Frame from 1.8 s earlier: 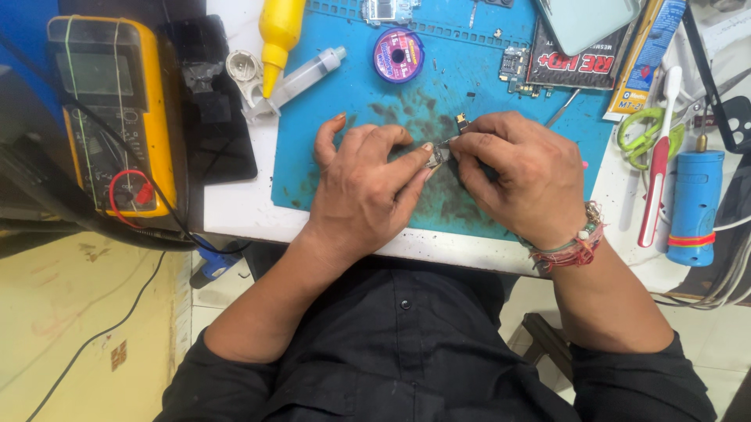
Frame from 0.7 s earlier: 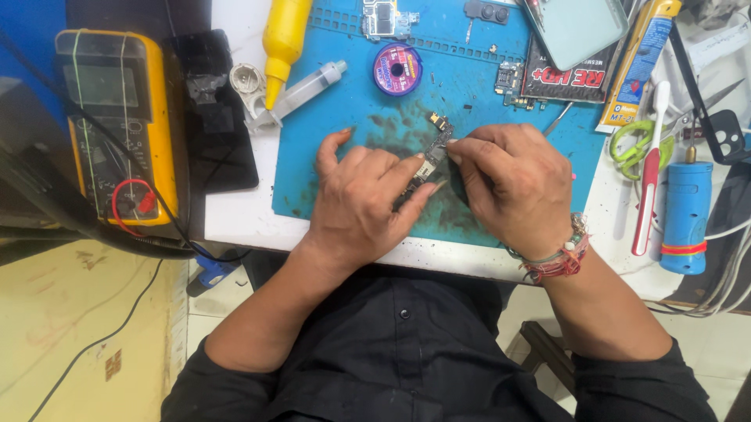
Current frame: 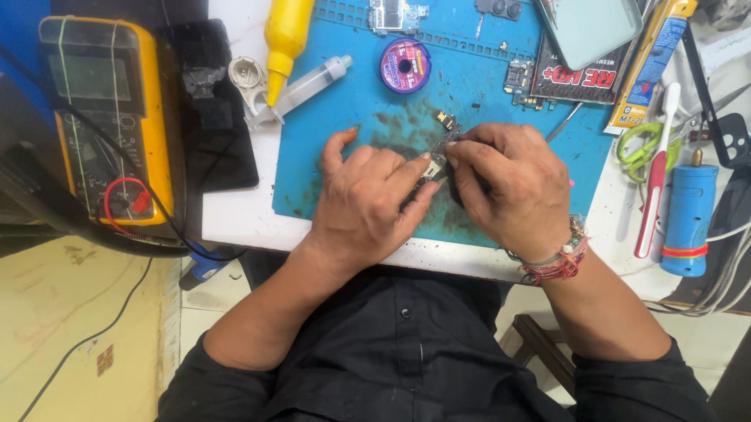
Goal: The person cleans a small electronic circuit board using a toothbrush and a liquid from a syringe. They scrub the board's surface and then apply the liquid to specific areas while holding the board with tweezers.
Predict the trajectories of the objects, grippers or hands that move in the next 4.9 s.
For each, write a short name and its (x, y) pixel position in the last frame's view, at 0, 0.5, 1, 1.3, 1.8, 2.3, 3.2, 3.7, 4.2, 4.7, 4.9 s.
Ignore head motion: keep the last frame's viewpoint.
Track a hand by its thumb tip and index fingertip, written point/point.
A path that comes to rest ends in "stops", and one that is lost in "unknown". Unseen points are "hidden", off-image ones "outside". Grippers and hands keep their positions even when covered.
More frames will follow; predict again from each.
pink-handled precision blade tool: (451, 148) (452, 145) (454, 146) (453, 147) (453, 145) (454, 146) (456, 145) (460, 139) (459, 140) (463, 137) (464, 136)
right hand: (460, 158)/(454, 146) (460, 157)/(454, 147) (462, 159)/(457, 149) (462, 159)/(457, 150) (463, 159)/(457, 149) (461, 159)/(456, 150) (464, 159)/(461, 148) (465, 155)/(463, 144) (464, 155)/(462, 144) (468, 152)/(468, 140) (468, 148)/(469, 140)

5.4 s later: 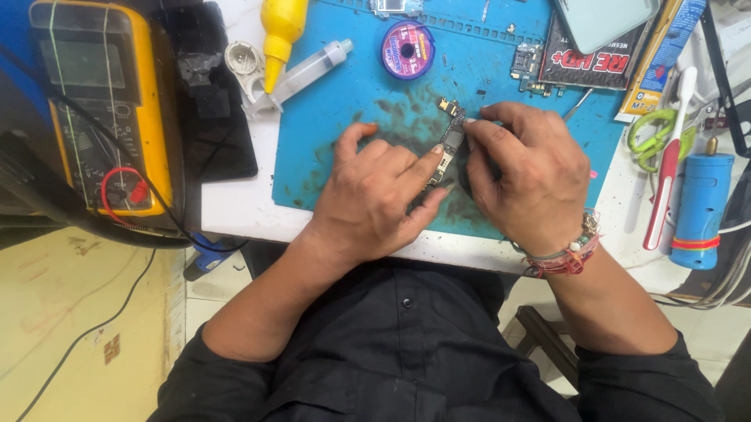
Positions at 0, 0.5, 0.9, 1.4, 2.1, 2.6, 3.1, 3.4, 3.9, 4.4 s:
right hand: (477, 143)/(471, 125) (475, 142)/(472, 128) (475, 148)/(469, 127) (476, 147)/(470, 131) (473, 151)/(467, 132) (473, 152)/(468, 135) (473, 150)/(467, 134) (472, 151)/(467, 136) stops

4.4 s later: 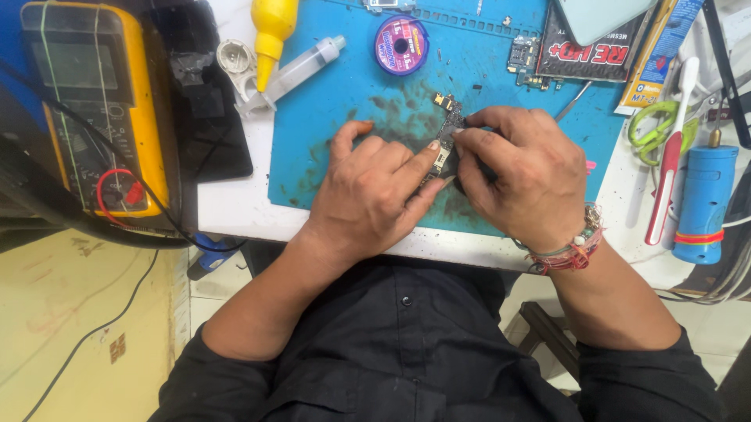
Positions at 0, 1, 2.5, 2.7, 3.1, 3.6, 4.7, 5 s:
small narrow phone circuit board: (442, 155) hidden (440, 161) (441, 161) (434, 146) (432, 140) stops
pink-handled precision blade tool: (459, 130) (460, 129) (476, 120) (481, 122) (473, 124) (464, 131) (460, 129) (459, 128)
right hand: (467, 149)/(462, 138) (467, 147)/(463, 135) (483, 134)/(485, 127) (486, 136)/(489, 131) (480, 136)/(481, 131) (472, 142)/(473, 138) (470, 146)/(464, 136) (469, 146)/(462, 133)

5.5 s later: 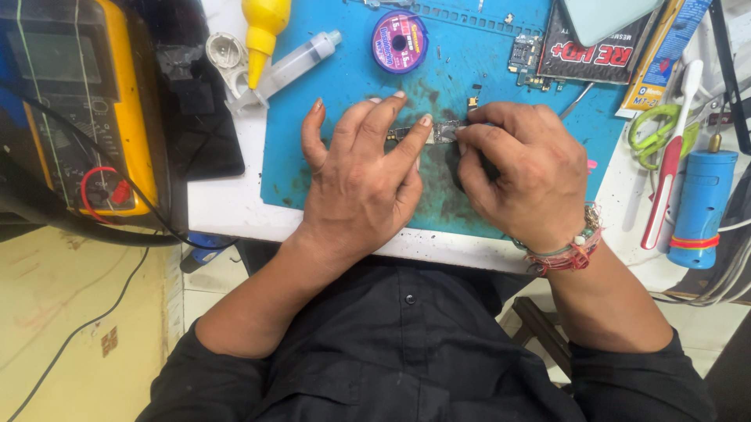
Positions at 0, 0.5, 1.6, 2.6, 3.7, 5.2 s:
pink-handled precision blade tool: (461, 129) (460, 131) (459, 120) (457, 122) (457, 129) (472, 114)
right hand: (470, 145)/(464, 133) (468, 147)/(464, 137) (469, 140)/(469, 130) (467, 141)/(463, 128) (464, 148)/(462, 134) (471, 119)/(471, 93)

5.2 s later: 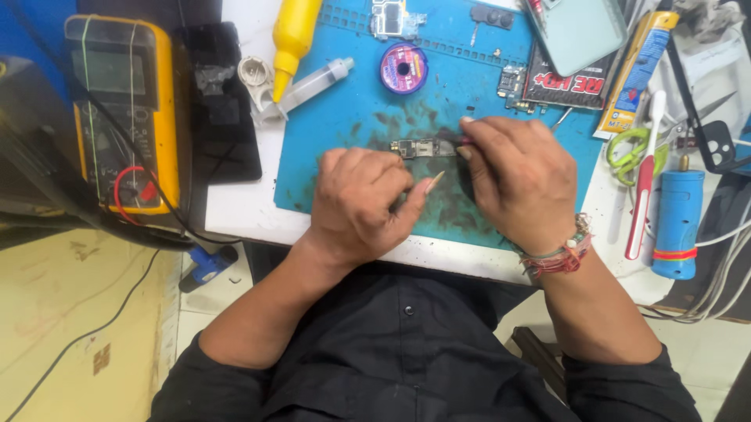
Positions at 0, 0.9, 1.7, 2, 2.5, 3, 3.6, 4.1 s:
small narrow phone circuit board: (425, 149) (432, 147) (440, 143) stops
pink-handled precision blade tool: (466, 141) (463, 146) (452, 151) (451, 148) (448, 146) (449, 147) (449, 151) (447, 155)
left hand: (426, 182)/(402, 184) (444, 192)/(418, 117) (444, 197)/(434, 128) (442, 196)/(435, 131) (438, 194)/(435, 130) unknown
right hand: (465, 145)/(465, 123) (473, 150)/(473, 140) (461, 164)/(457, 155) (455, 162)/(454, 151) (455, 161)/(452, 150) (457, 162)/(455, 155) stops

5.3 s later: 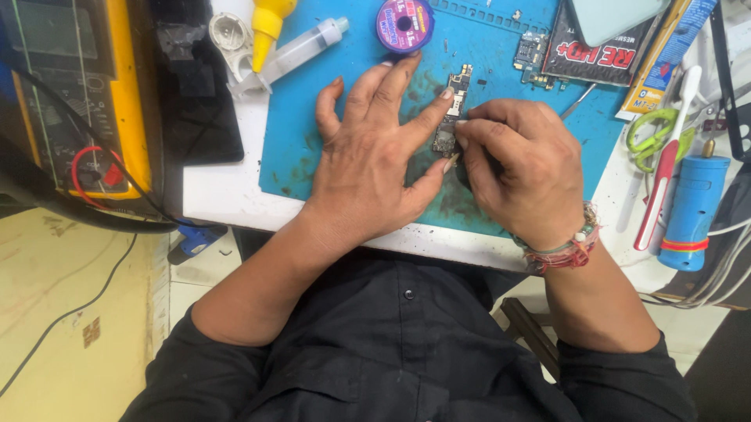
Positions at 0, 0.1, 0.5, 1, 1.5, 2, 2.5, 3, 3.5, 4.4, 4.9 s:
small narrow phone circuit board: (453, 109) (453, 109) (452, 109) (452, 110) (453, 110) (452, 111) (454, 112) (456, 127) stops
pink-handled precision blade tool: (460, 123) (461, 118) (461, 119) (459, 124) (459, 128) (485, 118) (539, 115) (472, 122) (466, 112) stops
right hand: (468, 138)/(465, 128) (467, 136)/(467, 126) (467, 134)/(467, 127) (467, 139)/(464, 129) (465, 143)/(463, 134) (491, 129)/(491, 124) (524, 107)/(529, 100) (480, 134)/(479, 124) (472, 124)/(474, 122) stops

